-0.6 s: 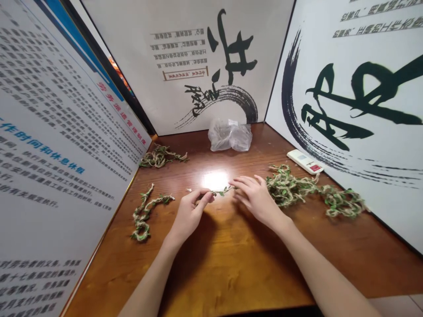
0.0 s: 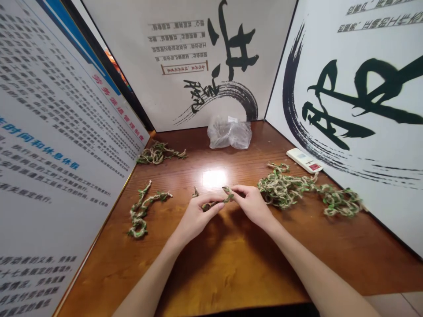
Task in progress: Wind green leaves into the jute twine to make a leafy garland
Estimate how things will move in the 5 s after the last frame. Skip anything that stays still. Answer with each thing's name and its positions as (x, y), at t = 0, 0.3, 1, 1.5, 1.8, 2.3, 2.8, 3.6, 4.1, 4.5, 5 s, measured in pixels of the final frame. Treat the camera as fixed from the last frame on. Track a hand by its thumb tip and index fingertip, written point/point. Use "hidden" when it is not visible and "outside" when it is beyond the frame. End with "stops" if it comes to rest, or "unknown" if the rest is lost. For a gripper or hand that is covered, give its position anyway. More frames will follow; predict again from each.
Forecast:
left hand: (224, 205)/(227, 202) (221, 202)/(223, 200) (223, 203)/(221, 201) (220, 200)/(219, 195) (217, 200)/(220, 195) (221, 199)/(221, 194) (219, 199)/(217, 196) (221, 202)/(223, 201) (224, 206)/(219, 205) (225, 206)/(228, 204) (222, 205)/(225, 214)
right hand: (226, 192)/(224, 196) (223, 202)/(215, 202) (225, 195)/(224, 197) (224, 197)/(218, 198) (224, 204)/(218, 206) (223, 203)/(217, 202) (225, 201)/(217, 200) (229, 192)/(225, 195) (226, 196)/(222, 200) (231, 192)/(228, 196) (233, 191)/(229, 195)

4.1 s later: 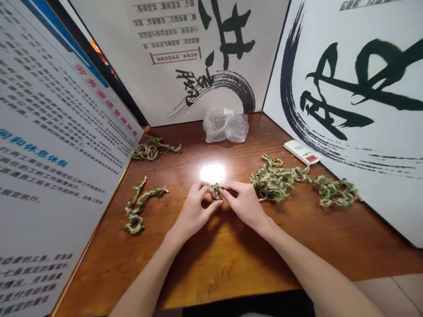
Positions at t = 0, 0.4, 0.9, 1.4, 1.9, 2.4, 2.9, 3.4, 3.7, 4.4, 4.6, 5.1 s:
jute twine with green leaves: (217, 191) (223, 190) (222, 194) (223, 190) (209, 186) (202, 184) (204, 186) (211, 183) (214, 177) (215, 184) stops
left hand: (220, 200)/(214, 199) (220, 199)/(223, 198) (216, 199)/(220, 207) (219, 200)/(224, 208) (193, 179)/(184, 178) (181, 175)/(169, 171) (182, 175)/(154, 165) (204, 187)/(205, 191) (205, 188)/(207, 193) (214, 194)/(211, 183) (215, 194)/(215, 182) (217, 197)/(219, 191)
right hand: (221, 190)/(218, 194) (227, 186)/(223, 190) (228, 185)/(225, 189) (228, 183)/(226, 188) (222, 185)/(223, 194) (227, 183)/(223, 185) (226, 184)/(223, 188) (228, 184)/(224, 180) (235, 177)/(233, 177) (221, 190)/(218, 189) (221, 190)/(218, 191) (218, 193)/(216, 196)

